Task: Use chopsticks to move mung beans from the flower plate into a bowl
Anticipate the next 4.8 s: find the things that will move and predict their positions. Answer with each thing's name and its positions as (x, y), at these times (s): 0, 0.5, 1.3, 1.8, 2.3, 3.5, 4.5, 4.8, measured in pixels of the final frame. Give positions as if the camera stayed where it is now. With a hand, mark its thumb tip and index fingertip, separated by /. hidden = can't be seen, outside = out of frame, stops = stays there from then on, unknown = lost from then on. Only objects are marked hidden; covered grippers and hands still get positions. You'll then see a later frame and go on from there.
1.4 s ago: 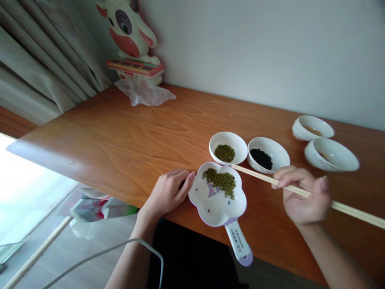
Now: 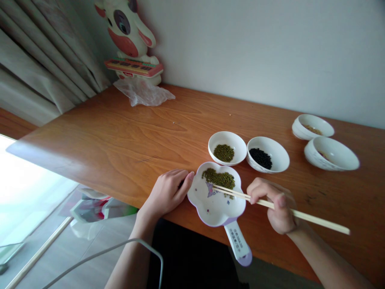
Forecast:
pair of wooden chopsticks: (274, 206) (307, 191) (277, 205) (274, 205) (295, 205) (280, 205) (293, 201) (310, 187)
right hand: (282, 200)/(253, 207) (344, 184)/(287, 184) (293, 200)/(257, 207) (281, 201)/(254, 207) (325, 202)/(271, 204) (296, 199)/(260, 206) (324, 194)/(271, 201) (349, 179)/(291, 181)

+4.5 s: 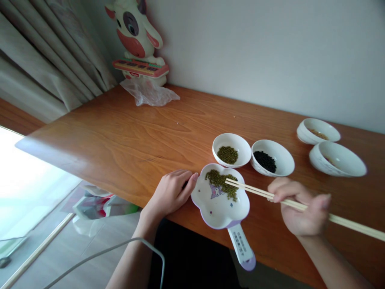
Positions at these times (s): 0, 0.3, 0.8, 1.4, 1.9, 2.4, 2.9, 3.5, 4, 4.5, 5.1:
pair of wooden chopsticks: (300, 206) (316, 193) (300, 201) (283, 207) (280, 203) (276, 206) (287, 208) (314, 191) (303, 201) (276, 209) (274, 209)
right hand: (332, 200)/(276, 205) (357, 186)/(296, 186) (324, 194)/(277, 194) (304, 198)/(261, 205) (297, 193)/(260, 202) (287, 199)/(256, 204) (306, 201)/(265, 205) (341, 179)/(290, 182) (325, 190)/(276, 196) (290, 202)/(257, 208) (286, 200)/(254, 208)

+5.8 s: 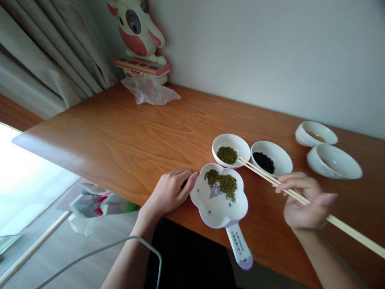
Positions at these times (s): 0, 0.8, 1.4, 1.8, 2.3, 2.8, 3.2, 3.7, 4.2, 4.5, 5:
pair of wooden chopsticks: (306, 202) (276, 208) (274, 207) (277, 206) (273, 206) (297, 206) (314, 193) (280, 210) (271, 214) (274, 208) (275, 209)
right hand: (336, 201)/(281, 191) (292, 201)/(256, 207) (287, 199)/(255, 207) (297, 198)/(257, 206) (286, 199)/(254, 206) (324, 198)/(272, 202) (353, 184)/(294, 184) (302, 204)/(258, 208) (284, 209)/(252, 213) (295, 203)/(256, 208) (287, 202)/(255, 208)

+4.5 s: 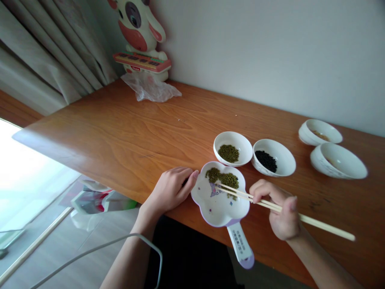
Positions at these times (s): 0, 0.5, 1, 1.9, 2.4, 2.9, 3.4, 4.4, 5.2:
pair of wooden chopsticks: (278, 208) (278, 208) (287, 206) (283, 209) (296, 205) (282, 207) (283, 209) (303, 202) (319, 154)
right hand: (300, 203)/(258, 207) (291, 201)/(257, 207) (308, 198)/(265, 205) (298, 206)/(261, 208) (326, 199)/(270, 204) (294, 201)/(259, 205) (291, 202)/(261, 206) (322, 192)/(273, 200) (289, 136)/(271, 163)

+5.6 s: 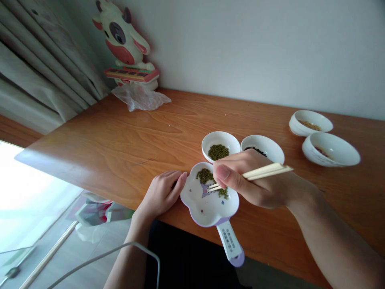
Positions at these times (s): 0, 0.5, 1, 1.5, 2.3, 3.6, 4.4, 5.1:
pair of wooden chopsticks: (245, 177) (235, 180) (235, 181) (234, 180) (235, 180) (252, 166) (238, 179) (235, 180)
right hand: (215, 175)/(236, 189) (208, 178)/(232, 188) (209, 178)/(221, 191) (207, 176)/(220, 189) (208, 174)/(220, 190) (224, 159)/(234, 180) (211, 177)/(226, 190) (208, 176)/(224, 191)

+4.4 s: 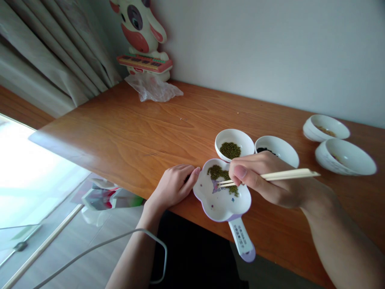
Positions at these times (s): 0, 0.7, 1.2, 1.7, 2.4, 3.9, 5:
pair of wooden chopsticks: (262, 178) (260, 178) (260, 178) (261, 177) (323, 140) (265, 169) (274, 166)
right hand: (234, 173)/(246, 188) (232, 172)/(244, 188) (232, 171)/(244, 187) (233, 168)/(244, 186) (346, 109)/(296, 144) (241, 162)/(249, 179) (249, 156)/(252, 176)

